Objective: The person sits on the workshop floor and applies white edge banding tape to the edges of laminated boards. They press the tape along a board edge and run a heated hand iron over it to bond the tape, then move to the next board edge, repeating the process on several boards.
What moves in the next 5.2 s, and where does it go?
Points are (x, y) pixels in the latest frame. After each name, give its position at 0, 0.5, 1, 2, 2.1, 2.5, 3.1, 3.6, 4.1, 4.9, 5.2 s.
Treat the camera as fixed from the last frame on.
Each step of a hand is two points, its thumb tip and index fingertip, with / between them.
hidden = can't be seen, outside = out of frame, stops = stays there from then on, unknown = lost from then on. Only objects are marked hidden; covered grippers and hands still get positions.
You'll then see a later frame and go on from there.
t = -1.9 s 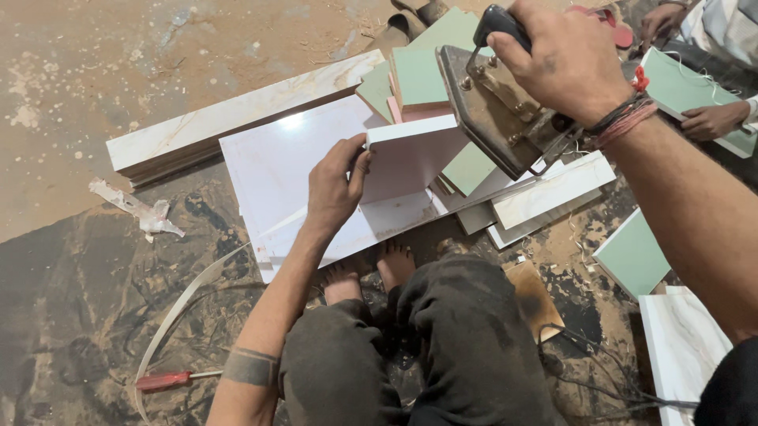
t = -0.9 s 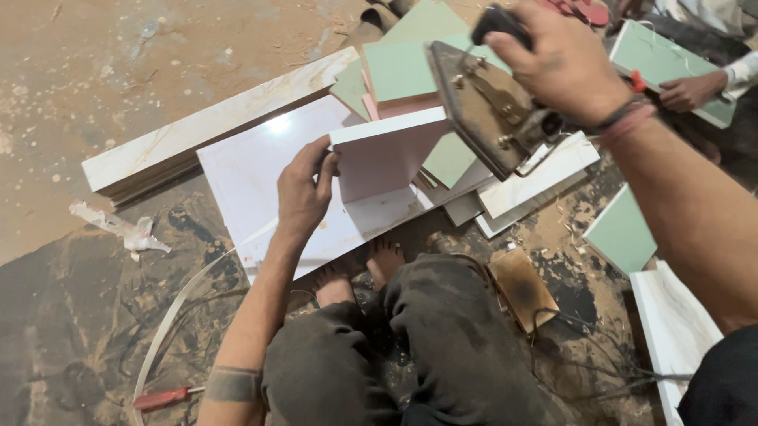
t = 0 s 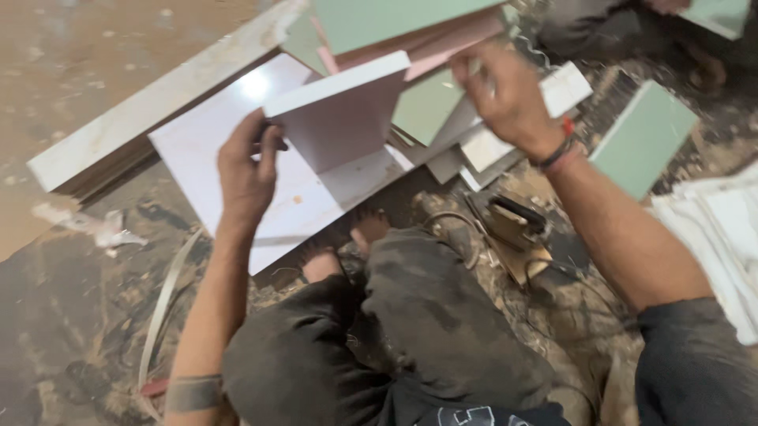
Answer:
metal hand iron with black handle: (507, 227) (507, 227) (507, 227) (507, 227) (507, 227) (507, 227) (507, 227) (494, 213) (468, 192) (315, 138) (337, 120)
pink laminated board: (341, 118) (354, 107) (336, 121) (283, 142) (288, 159) (304, 171) (317, 163) (318, 149) (325, 160) (307, 172) (315, 166)
white edge banding tape: (166, 296) (166, 296) (166, 296) (131, 380) (122, 407) (147, 347) (159, 297) (172, 286) (169, 288) (157, 297) (157, 297)
left hand: (273, 129)/(271, 112) (289, 135)/(283, 125) (296, 131)/(291, 108) (237, 184)/(226, 163) (224, 200)/(217, 185) (232, 223)/(224, 210) (310, 178)/(306, 161) (307, 164)/(308, 156) (313, 174)/(310, 167) stops
right hand: (462, 75)/(460, 59) (210, 101)/(211, 46) (333, 58)/outside (339, 104)/(320, 74) (354, 119)/(348, 88) (373, 132)/(361, 111) (363, 136)/(356, 118) (492, 193)/(507, 194) (480, 150)/(482, 159) (326, 98)/(344, 89) (352, 79)/(366, 66)

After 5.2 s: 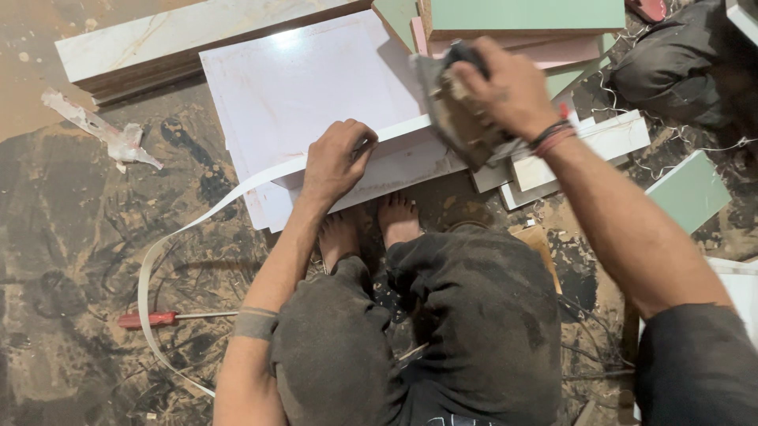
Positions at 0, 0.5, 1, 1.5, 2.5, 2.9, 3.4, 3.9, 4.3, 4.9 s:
metal hand iron with black handle: (459, 109) (447, 115) (354, 142) (501, 96) (261, 182) (253, 188) (252, 188) (257, 186) (263, 181) (325, 155)
pink laminated board: (385, 144) (386, 145) (321, 166) (375, 149) (376, 144) (378, 147) (376, 147) (377, 146) (377, 146) (308, 169)
white edge banding tape: (178, 233) (178, 234) (147, 257) (151, 251) (150, 260) (147, 266) (146, 271) (103, 276) stops
left hand: (372, 147)/(370, 142) (374, 146)/(368, 141) (282, 176)/(279, 176) (285, 175)/(282, 175) (260, 175)/(256, 177) (265, 173)/(261, 179) (257, 171)/(254, 174) (245, 227)/(226, 205) (243, 200)/(237, 174) (274, 185)/(266, 168)
right hand: (454, 65)/(467, 56) (438, 69)/(462, 63) (336, 104)/(358, 97) (501, 45)/(521, 44) (263, 127)/(289, 121) (262, 130)/(289, 123) (264, 130)/(288, 121) (262, 129)/(288, 120) (261, 131)/(285, 124) (327, 110)/(346, 95)

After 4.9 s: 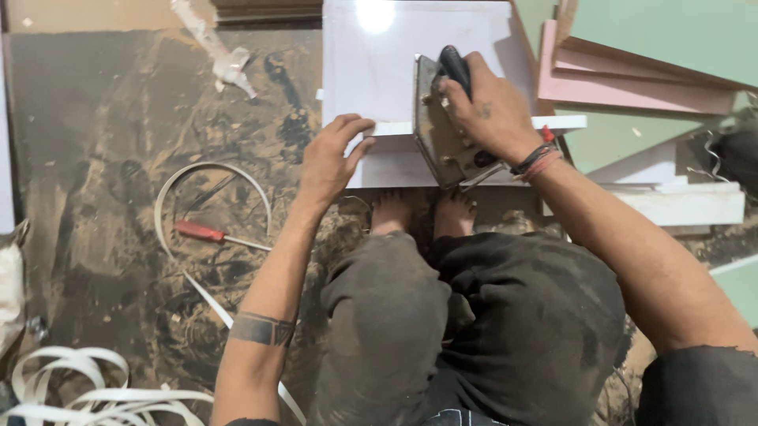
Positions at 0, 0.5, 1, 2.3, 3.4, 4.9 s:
metal hand iron with black handle: (448, 122) (620, 133) (571, 291) (575, 286) stops
pink laminated board: (409, 135) (481, 137) (475, 145) (465, 128) (470, 147) (473, 147)
left hand: (370, 140)/(368, 122) (363, 140)/(362, 128) (349, 144)/(349, 135) (367, 137)/(367, 125) (398, 148)/(379, 126) (402, 99)/(394, 105)
right hand: (447, 83)/(468, 75) (654, 96)/(663, 99) (576, 280)/(585, 260) (454, 75)/(451, 68) (524, 101)/(531, 129) (535, 100)/(535, 130)

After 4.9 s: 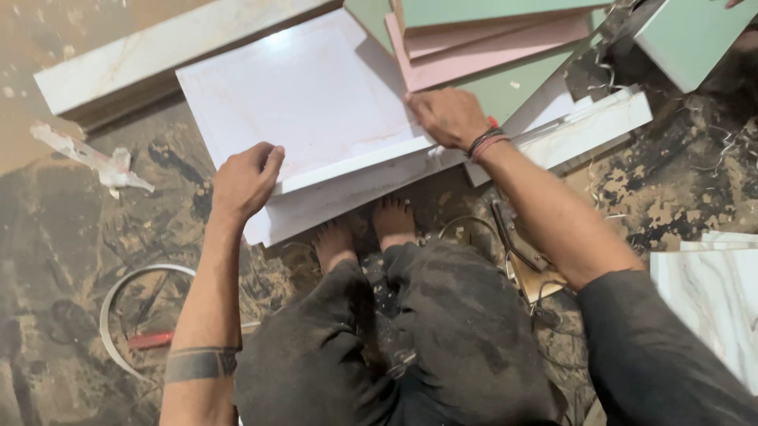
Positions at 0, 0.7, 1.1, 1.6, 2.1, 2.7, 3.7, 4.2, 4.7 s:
pink laminated board: (365, 166) (367, 201) (591, 192) (657, 173) hidden hidden (702, 208) stops
green laminated board: (497, 9) (497, 9) (497, 9) (497, 9) (497, 9) (382, 45) (344, 183) (337, 181) (315, 177)
white edge banding tape: (112, 293) (112, 293) (112, 293) (112, 293) (112, 293) (98, 310) (293, 296) (253, 340) (230, 334)
left hand: (276, 149)/(276, 154) (289, 212)/(287, 200) (342, 213)/(347, 207) (342, 219)/(345, 213) (212, 256)/(207, 249) (230, 275)/(229, 260) (325, 142)/(336, 107) (333, 143)/(311, 110) (285, 164)/(267, 135)
right hand: (402, 98)/(421, 123) (462, 210)/(456, 194) (599, 265)/(592, 253) (609, 182)/(589, 190) (408, 78)/(408, 46) (392, 102)/(369, 99) (352, 145)/(343, 97) (349, 134)/(336, 107) (351, 125)/(343, 98)

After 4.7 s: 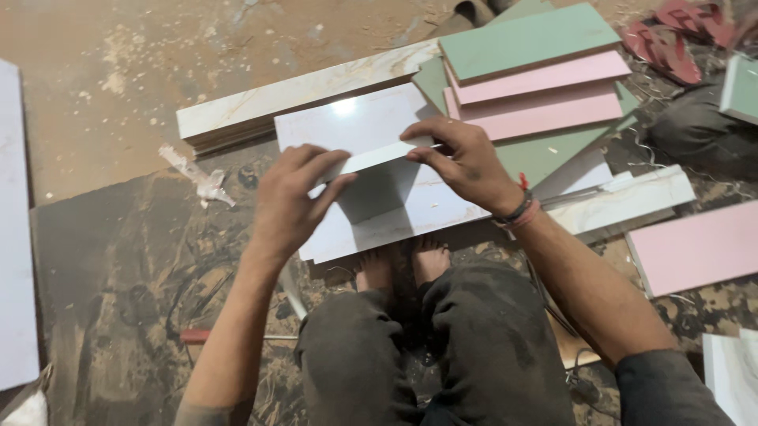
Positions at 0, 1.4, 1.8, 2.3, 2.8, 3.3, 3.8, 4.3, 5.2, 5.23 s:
metal hand iron with black handle: (545, 302) (563, 304) (538, 213) (446, 138) (376, 150) (351, 156) (346, 162) (344, 162) (343, 169) (347, 169)
green laminated board: (377, 183) (386, 179) (390, 176) (392, 180) (375, 182) (373, 187) (382, 185) (383, 186) (377, 186) (377, 186)
white edge banding tape: (293, 293) (344, 272) (336, 279) (328, 272) (311, 282) (307, 298) (314, 307) (321, 287) (327, 273) (326, 273)
left hand: (354, 178)/(345, 155) (377, 162)/(371, 156) (373, 163)/(369, 157) (371, 163)/(366, 154) (316, 177)/(307, 165) (296, 164)/(304, 169) (318, 169)/(324, 181) (319, 183)/(316, 170) (324, 182)/(300, 159) (324, 182)/(304, 161)
right hand: (407, 156)/(404, 136) (550, 262)/(554, 274) (561, 173)/(552, 175) (407, 66)/(434, 63) (326, 78)/(360, 71) (305, 85)/(339, 77) (308, 85)/(325, 70) (310, 85)/(336, 74) (322, 88)/(354, 74) (328, 87)/(359, 73)

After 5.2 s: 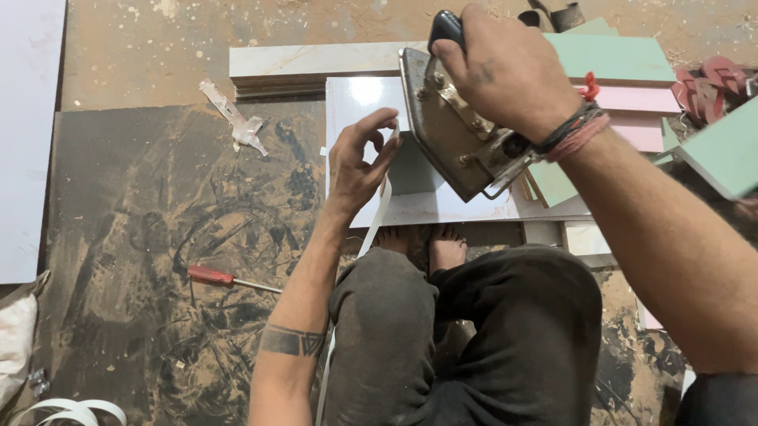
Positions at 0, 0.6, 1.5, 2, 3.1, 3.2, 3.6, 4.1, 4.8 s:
metal hand iron with black handle: (459, 121) (652, 183) (674, 238) (687, 270) stops
green laminated board: (411, 168) (431, 155) (442, 150) (413, 142) (437, 155) (443, 153) (441, 152) (413, 140) (447, 152)
white edge banding tape: (373, 231) (382, 227) (382, 227) (377, 145) (380, 215) (386, 211) (375, 217) (385, 146) (379, 207)
left hand: (401, 140)/(392, 113) (380, 137)/(381, 129) (451, 81)/(438, 69) (557, 105)/(530, 43) (464, 140)/(451, 68) (478, 116)/(464, 45) (461, 72)/(451, 62) (555, 113)/(525, 74) (476, 72)/(447, 68)
right hand: (443, 44)/(473, 38) (580, 146)/(576, 146) (480, 185)/(506, 130) (450, 152)/(459, 129) (449, 154)/(467, 141) (452, 150)/(472, 130) (456, 152)/(470, 128) (459, 151)/(462, 138) (527, 110)/(496, 115)

